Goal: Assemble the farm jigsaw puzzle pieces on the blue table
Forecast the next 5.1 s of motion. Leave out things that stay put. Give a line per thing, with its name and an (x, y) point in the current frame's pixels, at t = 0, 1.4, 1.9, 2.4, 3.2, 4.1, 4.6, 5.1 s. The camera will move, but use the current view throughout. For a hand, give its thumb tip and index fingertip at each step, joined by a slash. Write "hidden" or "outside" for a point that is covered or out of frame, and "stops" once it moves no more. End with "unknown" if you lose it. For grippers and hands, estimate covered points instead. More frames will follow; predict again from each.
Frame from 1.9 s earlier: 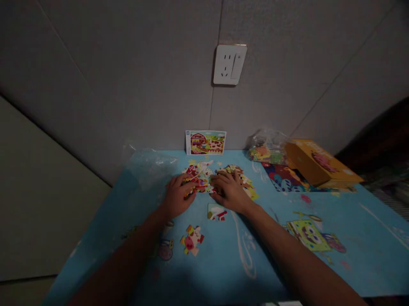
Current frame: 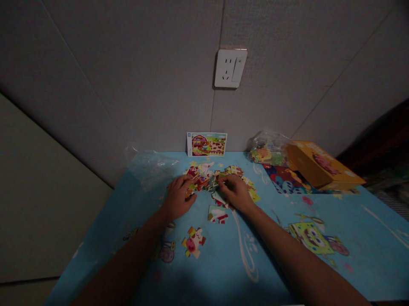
pale green puzzle piece: (217, 184) (215, 185) (214, 187) (215, 186) (214, 186) (215, 181) (206, 186) hidden
left hand: (193, 194)/(197, 181) (180, 181)/(184, 173) (180, 185)/(187, 177) (188, 186)/(190, 176) (189, 185)/(188, 177) (186, 184)/(191, 175) (197, 194)/(205, 183) (195, 193)/(190, 176)
right hand: (220, 183)/(219, 184) (214, 194)/(211, 176) (213, 195)/(210, 181) (212, 194)/(210, 181) (210, 195)/(211, 178) (214, 189)/(216, 174) (210, 198)/(211, 176) (215, 193)/(216, 177)

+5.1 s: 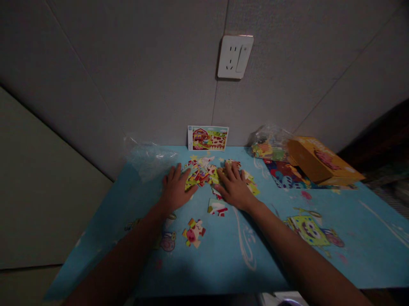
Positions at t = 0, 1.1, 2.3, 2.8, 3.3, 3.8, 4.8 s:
pale puzzle piece with red and green marks: (217, 207) (217, 207) (217, 207) (217, 207) (217, 207) (215, 196) (216, 193)
pink cow body puzzle piece with brown patch: hidden hidden hidden (226, 174) (207, 194) (199, 182) (209, 211)
right hand: (215, 186)/(216, 171) (219, 181)/(222, 169) (228, 179)/(230, 167) (230, 175)/(229, 166) (210, 201)/(211, 198) (214, 207)/(223, 213) (213, 213)/(224, 212)

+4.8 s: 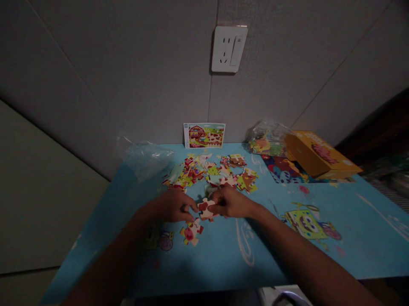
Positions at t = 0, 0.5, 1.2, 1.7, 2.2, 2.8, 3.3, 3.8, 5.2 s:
pink cow body puzzle piece with brown patch: (206, 209) (212, 219) (208, 228) (208, 229) (210, 230) (213, 179) (218, 177) (221, 174) (211, 179)
left hand: (194, 220)/(197, 215) (191, 236)/(196, 224) (195, 217)/(194, 217) (194, 214)/(195, 218) (194, 215)/(194, 220) (196, 197)/(197, 196) (195, 186)/(194, 171) (190, 182)/(182, 168) (192, 186)/(189, 173)
right hand: (210, 211)/(221, 210) (215, 225)/(226, 224) (212, 226)/(224, 233) (209, 227)/(223, 231) (211, 227)/(224, 231) (217, 177)/(222, 191) (224, 175)/(227, 183) (227, 170)/(229, 180) (216, 179)/(220, 188)

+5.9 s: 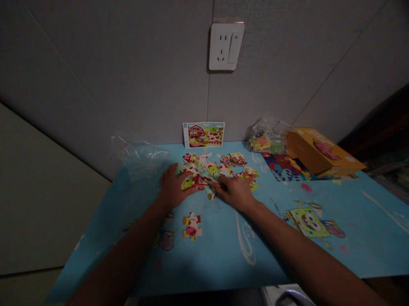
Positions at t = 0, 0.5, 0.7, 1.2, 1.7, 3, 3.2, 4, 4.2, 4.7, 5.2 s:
pink cow body puzzle piece with brown patch: (211, 180) (205, 181) (208, 177) (206, 183) (204, 187) (202, 185) (202, 185) (182, 173) hidden hidden hidden
red barn puzzle piece: hidden hidden hidden (210, 172) (210, 172) (210, 172) (210, 172) (210, 172) (209, 177) (202, 181) (188, 174)
left hand: (195, 188)/(191, 173) (191, 184)/(193, 178) (188, 182)/(187, 172) (191, 183)/(189, 176) (202, 194)/(201, 180) (200, 193)/(198, 179) (200, 192)/(198, 179) (181, 176)/(178, 165) (191, 183)/(191, 172) (199, 191)/(200, 174) (187, 180)/(184, 169)
right hand: (213, 184)/(219, 189) (205, 187)/(212, 190) (210, 181)/(216, 185) (208, 187)/(214, 191) (208, 185)/(215, 196) (213, 186)/(209, 185) (212, 186)/(210, 186) (208, 186)/(206, 176) (208, 185)/(209, 177) (204, 192)/(206, 182) (209, 189)/(212, 173)

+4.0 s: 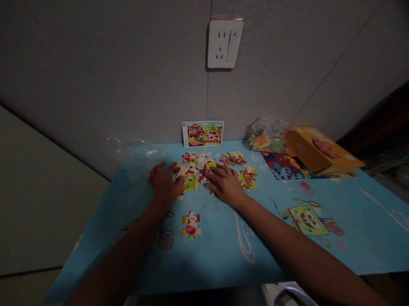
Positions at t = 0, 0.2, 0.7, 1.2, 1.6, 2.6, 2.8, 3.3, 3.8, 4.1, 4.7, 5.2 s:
red barn puzzle piece: (208, 172) (208, 176) (201, 180) (187, 174) stops
left hand: (181, 176)/(177, 165) (190, 182)/(190, 171) (199, 190)/(200, 173) (186, 179)/(183, 168) (187, 180)/(183, 170) (189, 181)/(183, 172) stops
right hand: (207, 185)/(205, 175) (208, 184)/(208, 176) (203, 191)/(205, 181) (209, 188)/(211, 172) (226, 180)/(222, 166) (229, 189)/(220, 170) (229, 188)/(220, 171) (229, 186)/(219, 172) (230, 185)/(219, 172) (230, 186)/(218, 173) (226, 184)/(217, 169) (226, 176)/(222, 166)

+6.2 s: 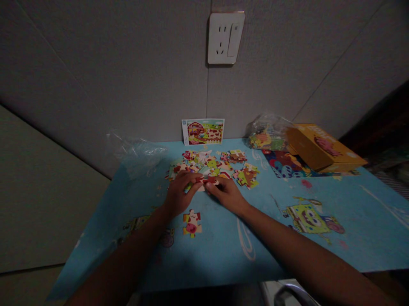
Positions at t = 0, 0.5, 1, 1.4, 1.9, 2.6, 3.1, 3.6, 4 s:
pink cow puzzle piece with brown spots: (208, 183) (204, 182) (205, 189) (211, 217) (211, 221) (210, 224) stops
left hand: (200, 183)/(203, 177) (194, 179)/(199, 174) (202, 197)/(205, 180) (202, 217)/(203, 209) (193, 215)/(194, 215) (195, 215)/(194, 214) (197, 221)/(194, 214) (197, 221)/(194, 214) (197, 218)/(194, 214)
right hand: (206, 184)/(210, 192) (207, 193)/(204, 174) (208, 189)/(208, 185) (207, 215)/(213, 210) (207, 219)/(214, 215) (206, 221)/(201, 213) (207, 221)/(205, 220) (206, 222)/(200, 203) (206, 222)/(202, 201)

